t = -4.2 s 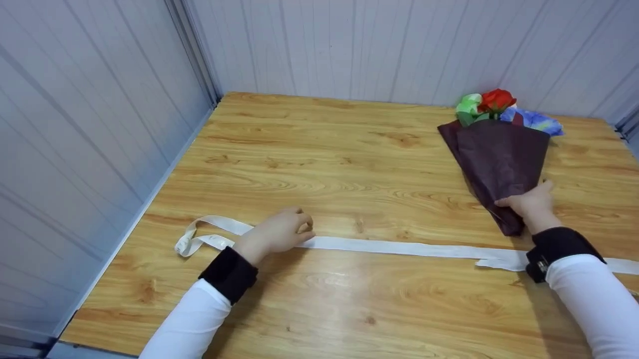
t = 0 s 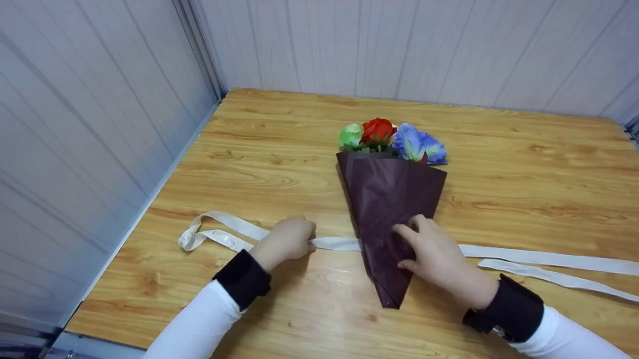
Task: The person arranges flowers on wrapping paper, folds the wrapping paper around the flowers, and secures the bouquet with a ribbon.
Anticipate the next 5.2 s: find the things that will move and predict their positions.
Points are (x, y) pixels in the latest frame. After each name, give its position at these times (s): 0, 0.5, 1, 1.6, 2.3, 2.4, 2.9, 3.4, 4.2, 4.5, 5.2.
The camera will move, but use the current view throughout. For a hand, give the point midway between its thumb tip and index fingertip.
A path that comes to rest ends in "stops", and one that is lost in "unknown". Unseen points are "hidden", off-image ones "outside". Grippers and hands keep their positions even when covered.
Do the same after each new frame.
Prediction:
flower bouquet in dark purple wrapping paper: (390, 197) (390, 195) (392, 196) (389, 184) stops
white printed ribbon: (347, 244) (338, 234) (362, 224) (401, 205) (433, 246) (433, 243) (416, 233) (418, 235) (413, 234) (413, 214) (413, 226)
left hand: (310, 247) (321, 233) (376, 198) (403, 205) (406, 202) (407, 201) (413, 199) (421, 216) (417, 216) (416, 213) (404, 199)
right hand: (394, 248) (388, 248) (383, 255) (428, 230) (477, 235) (464, 238) (408, 220) (412, 211) (405, 192) (392, 203) (393, 204)

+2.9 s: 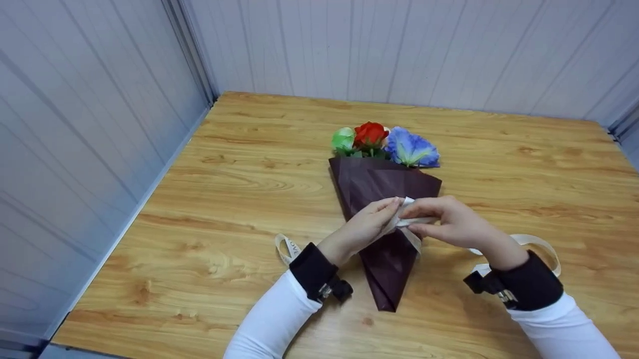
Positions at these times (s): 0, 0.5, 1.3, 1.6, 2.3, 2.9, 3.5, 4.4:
white printed ribbon: (410, 235) (413, 237) (408, 237) (407, 216) (408, 229) stops
left hand: (407, 202) (415, 219) (412, 219) (411, 215) (398, 202) (385, 211) (392, 229) (395, 216)
right hand: (403, 222) (406, 214) (399, 195) (386, 206) (388, 207) (393, 206) (391, 208) (387, 205)

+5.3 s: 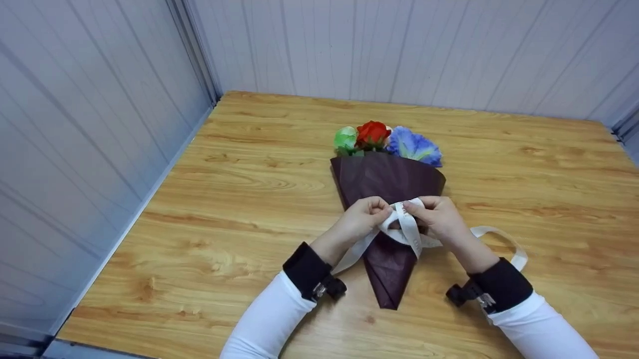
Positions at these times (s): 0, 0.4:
left hand: (389, 212) (372, 203)
right hand: (399, 204) (420, 196)

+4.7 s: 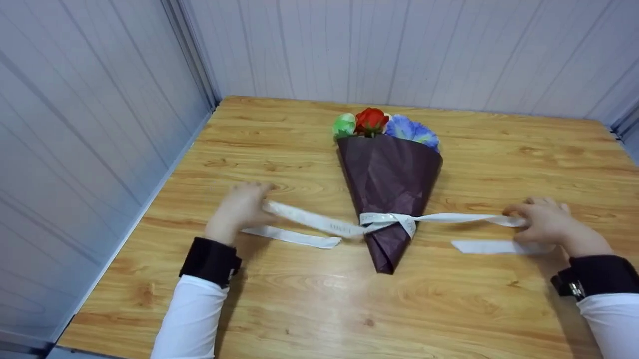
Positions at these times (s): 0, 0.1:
left hand: (274, 201) (300, 207)

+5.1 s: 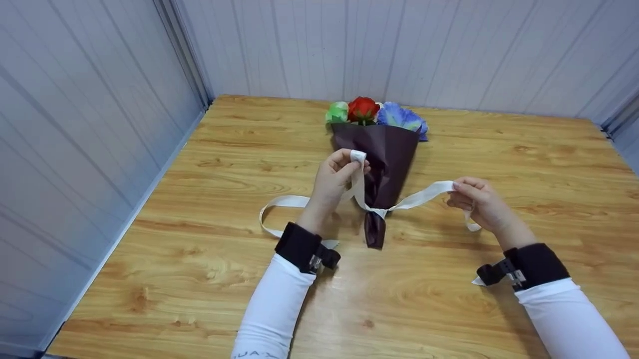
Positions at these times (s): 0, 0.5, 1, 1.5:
left hand: (359, 160) (345, 161) (365, 159) (367, 159)
right hand: (450, 188) (452, 187) (417, 173) (382, 176)

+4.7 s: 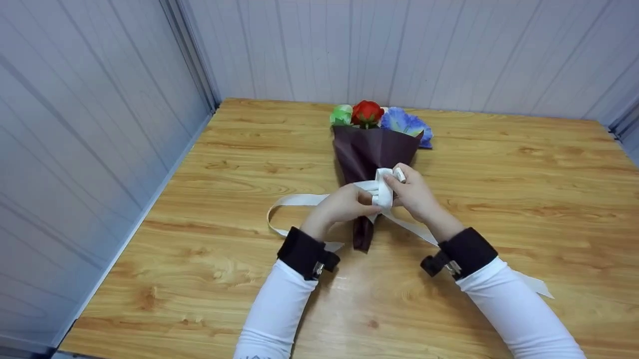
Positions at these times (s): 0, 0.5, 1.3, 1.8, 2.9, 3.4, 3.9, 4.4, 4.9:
white printed ribbon: (382, 196) (381, 195) (380, 208) (378, 208) (376, 204) (375, 209) stops
left hand: (372, 210) (359, 191) (348, 185) (343, 185) (331, 165) (316, 181) (281, 168) (258, 159) (254, 160)
right hand: (385, 178) (390, 180) (396, 212) (406, 215) (446, 165) (443, 178) (487, 171) (502, 181) (512, 193)

